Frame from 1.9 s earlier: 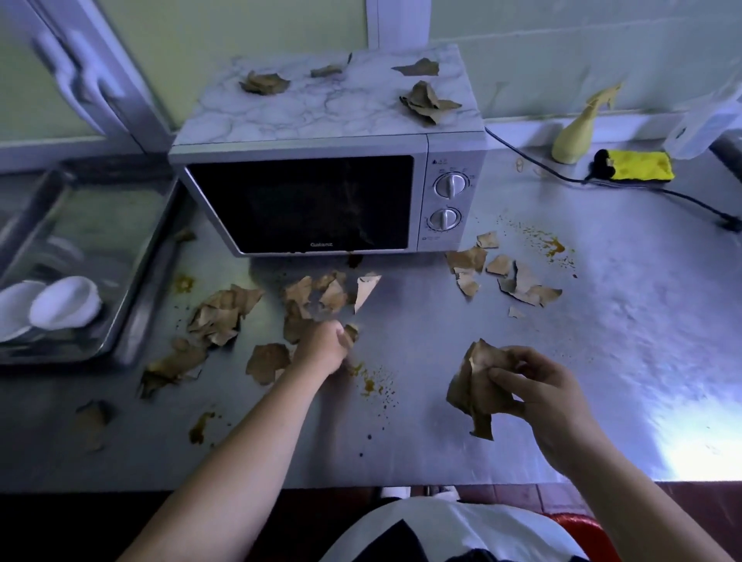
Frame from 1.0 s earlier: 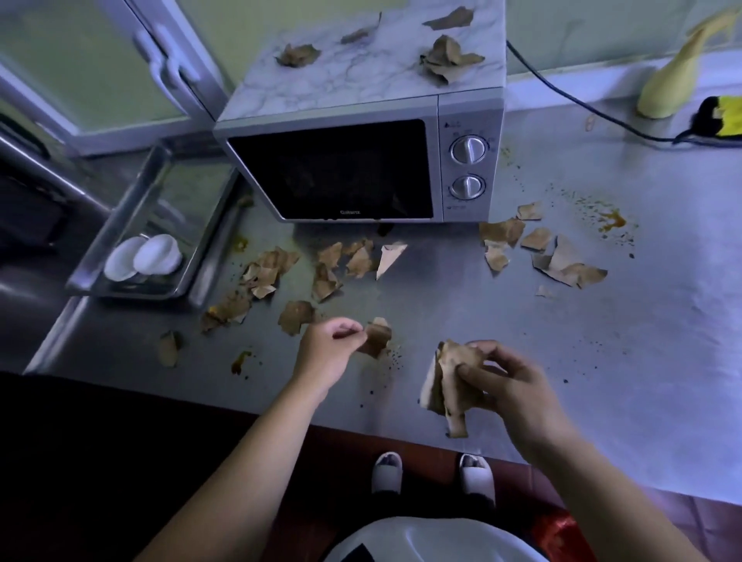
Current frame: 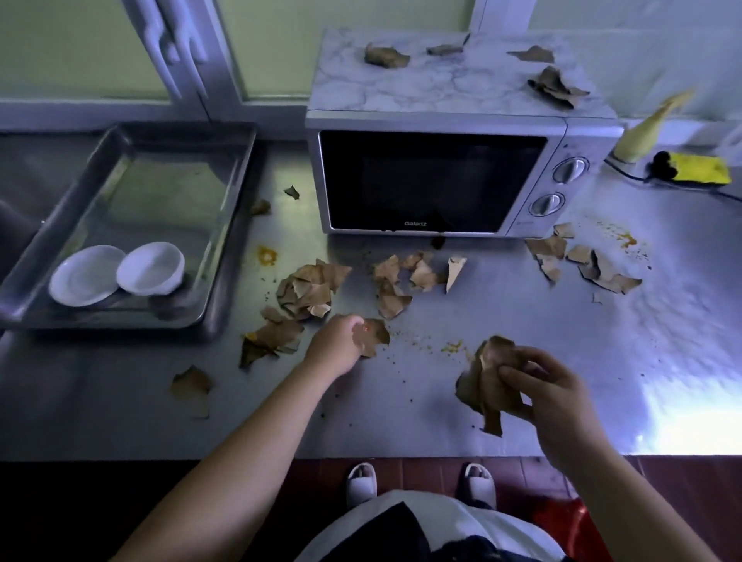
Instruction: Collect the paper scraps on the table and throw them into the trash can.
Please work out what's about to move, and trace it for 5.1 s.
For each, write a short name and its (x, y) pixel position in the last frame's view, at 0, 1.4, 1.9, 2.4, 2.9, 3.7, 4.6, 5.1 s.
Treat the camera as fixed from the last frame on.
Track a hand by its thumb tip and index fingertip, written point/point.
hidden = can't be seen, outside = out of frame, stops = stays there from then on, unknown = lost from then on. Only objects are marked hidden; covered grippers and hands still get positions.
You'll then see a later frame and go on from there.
stack of brown paper scraps: (489, 382) (387, 380) (307, 369) (291, 380) (258, 386) (309, 431) (261, 401) (367, 416)
rounded brown paper scrap: (371, 336) (361, 359) hidden hidden hidden hidden hidden hidden
dark brown paper scrap: (192, 389) (192, 389) (192, 389) (198, 395) (265, 346) hidden hidden hidden
left hand: (361, 341)/(364, 322) (361, 379)/(357, 360) (239, 371)/(245, 358) (191, 377)/(200, 372) (235, 358)/(235, 348) (240, 349)/(260, 337) (234, 381)/(242, 365) (260, 341)/(261, 327)
right hand: (501, 375)/(500, 359) (401, 374)/(396, 362) (317, 359)/(321, 331) (298, 375)/(301, 360) (259, 388)/(272, 373) (315, 426)/(329, 408) (261, 400)/(291, 375) (373, 415)/(379, 400)

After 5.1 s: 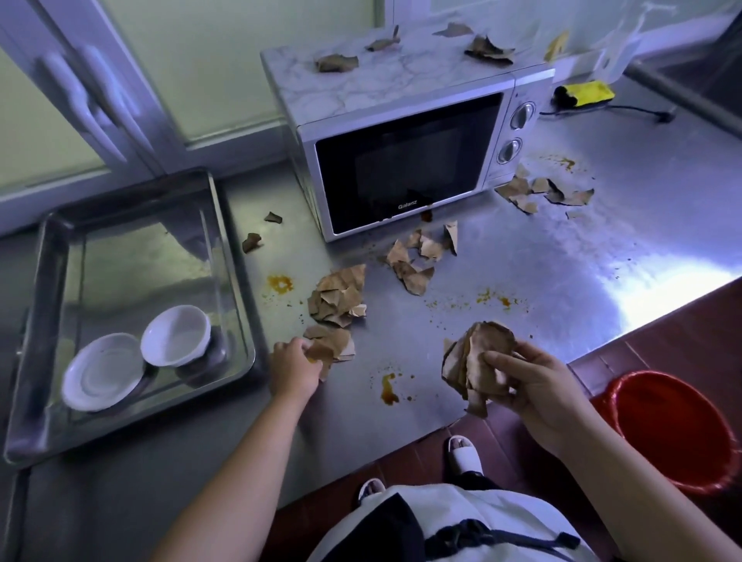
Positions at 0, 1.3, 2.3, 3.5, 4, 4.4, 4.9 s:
stack of brown paper scraps: (479, 364) (514, 317) (511, 301) (454, 313) (445, 320) (460, 347) (388, 343)
torn brown paper scrap: (330, 344) (337, 341) (400, 306) hidden hidden hidden hidden
clump of brown paper scraps: (334, 301) (334, 301) (334, 301) (334, 301) (345, 301) (347, 295) (339, 321)
left hand: (317, 361)/(311, 348) (337, 343)/(315, 323) (399, 317)/(389, 308) (428, 315)/(426, 300) (358, 312)/(339, 289) (344, 305)/(346, 298) (316, 312)/(314, 299)
right hand: (486, 360)/(481, 347) (517, 310)/(519, 300) (521, 291)/(507, 286) (459, 304)/(448, 293) (448, 313)/(445, 298) (466, 344)/(466, 328) (399, 338)/(393, 322)

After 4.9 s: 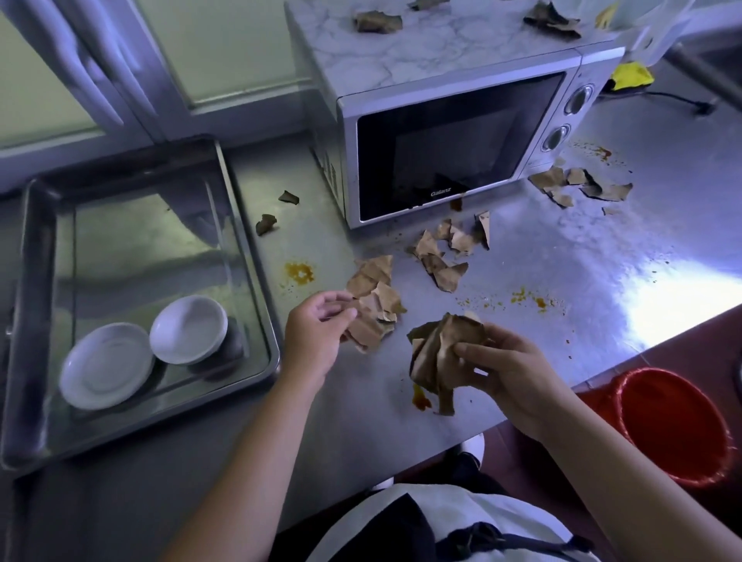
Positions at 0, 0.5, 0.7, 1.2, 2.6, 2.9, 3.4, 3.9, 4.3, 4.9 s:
stack of brown paper scraps: (444, 357) (441, 373) (464, 383) (507, 392) (482, 367) (508, 382) (509, 376) (496, 381) (523, 389) (540, 386)
flat brown paper scraps: (372, 275) (372, 275) (372, 275) (372, 275) (372, 275) (373, 280) (372, 281) (342, 314) (388, 307) (414, 304)
left hand: (353, 313)/(352, 300) (414, 348)/(421, 342) (396, 332)/(399, 328) (383, 309)/(389, 307) (383, 298)/(385, 292) (372, 289)/(376, 247) (371, 278)/(374, 269) (341, 316)/(343, 298) (391, 308)/(392, 290) (416, 296)/(413, 289)
right hand: (458, 353)/(448, 332) (447, 370)/(442, 342) (475, 382)/(459, 368) (515, 391)/(507, 375) (494, 365)/(494, 346) (525, 384)/(523, 368) (526, 377)/(522, 359) (511, 383)/(507, 363) (544, 395)/(537, 377) (559, 390)/(546, 371)

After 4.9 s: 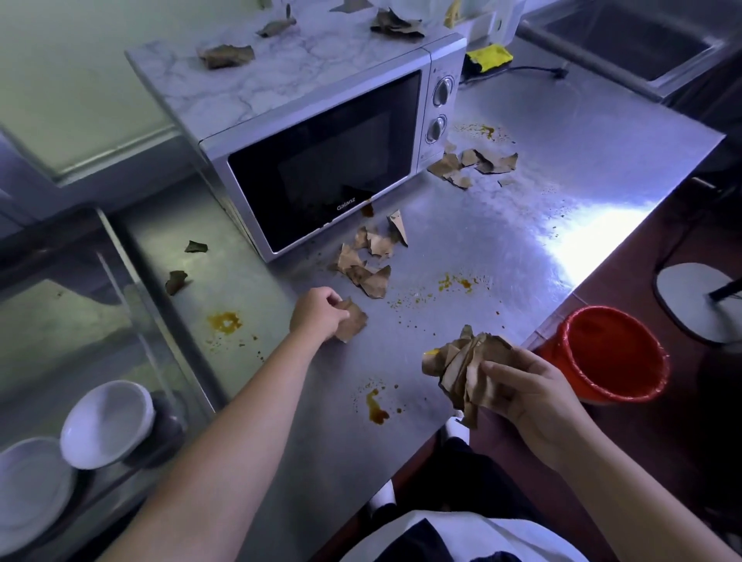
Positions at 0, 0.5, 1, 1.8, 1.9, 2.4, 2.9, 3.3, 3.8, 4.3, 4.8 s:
stack of brown paper scraps: (470, 370) (419, 341) (466, 295) (510, 261) (512, 265) (518, 266) (519, 268) (532, 273) (544, 270) (521, 267) (524, 265)
flat brown paper scraps: (349, 320) (381, 320) hidden hidden hidden hidden hidden hidden hidden hidden hidden
folded brown paper scraps: (371, 280) (371, 280) (371, 280) (371, 281) (369, 282) (387, 290) (406, 278) (416, 233) (439, 232) (399, 233) (419, 257)
left hand: (346, 313)/(341, 306) (399, 326)/(399, 318) (459, 300)/(452, 274) (379, 288)/(358, 267) (376, 287)/(351, 263) (385, 295)/(386, 292) (397, 278)/(391, 270) (414, 233)/(401, 215) (440, 231)/(437, 226) (414, 229)/(400, 236) (420, 259)/(408, 243)
right hand: (486, 369)/(472, 353) (433, 340)/(426, 321) (475, 292)/(473, 268) (517, 259)/(508, 258) (520, 263)/(509, 263) (527, 264)/(511, 264) (524, 267)/(515, 264) (536, 272)/(527, 267) (551, 269)/(542, 266) (526, 265)/(519, 263) (527, 264)/(523, 261)

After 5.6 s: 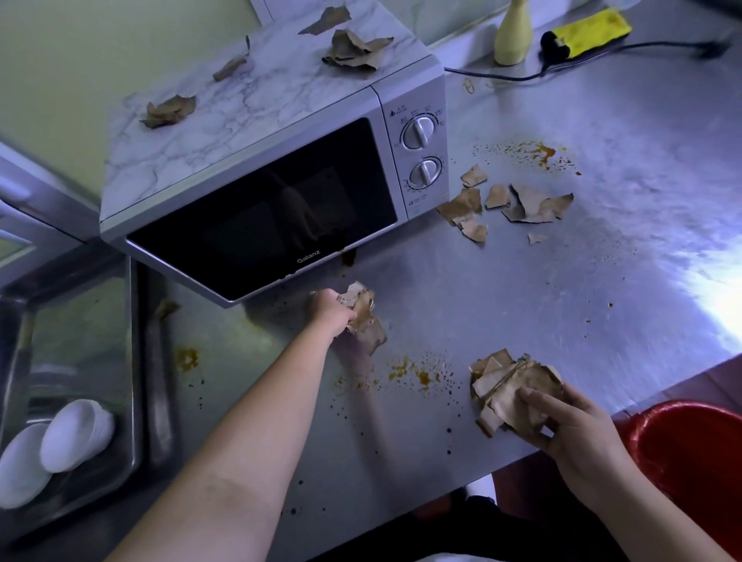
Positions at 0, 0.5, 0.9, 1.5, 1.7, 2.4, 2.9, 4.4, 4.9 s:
stack of brown paper scraps: (515, 393) (507, 391) (455, 396) (485, 473) outside outside outside (675, 459) (675, 459)
folded brown paper scraps: (363, 314) (360, 328) (341, 344) (380, 396) (468, 463) hidden hidden hidden hidden
left hand: (355, 317)/(348, 309) (352, 335)/(348, 317) (339, 353)/(330, 338) (383, 415)/(382, 386) (465, 487)/(460, 443) outside outside (636, 305)/(648, 313) (486, 301)/(495, 297)
right hand: (520, 394)/(517, 385) (511, 398)/(511, 385) (457, 416)/(454, 396) (474, 524)/(482, 486) outside outside outside outside (589, 242)/(589, 231)

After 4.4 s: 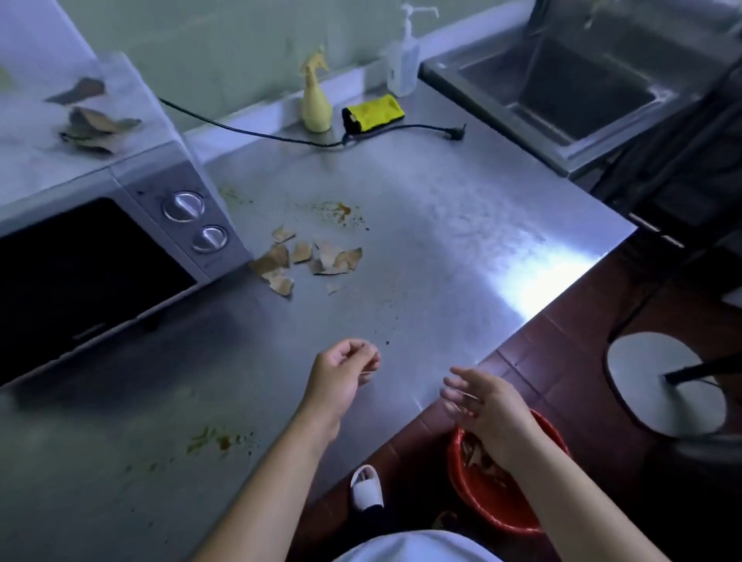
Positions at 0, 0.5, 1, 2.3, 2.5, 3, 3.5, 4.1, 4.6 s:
large jagged brown paper scraps: (335, 260) (335, 260) (322, 257) (349, 265) (348, 278) (345, 294) (334, 302) (336, 287) (341, 258)
pointed brown paper scrap: (279, 283) (279, 283) (279, 283) (300, 292) (302, 295) (309, 304) (314, 305) hidden hidden
left hand: (371, 350)/(376, 356) (269, 358)/(276, 353) (274, 302)/(269, 291) (300, 289)/(286, 286) (300, 297)/(292, 291) (304, 308)/(303, 301) (305, 311)/(305, 308) (322, 288)/(320, 283) (306, 274)/(305, 266)
right hand: (460, 377)/(452, 375) (348, 296)/(352, 285) (333, 263)/(326, 259) (357, 260)/(350, 251) (356, 272)/(348, 268) (351, 278)/(340, 277) (330, 297)/(335, 290) (344, 280)/(330, 261) (345, 254)/(347, 253)

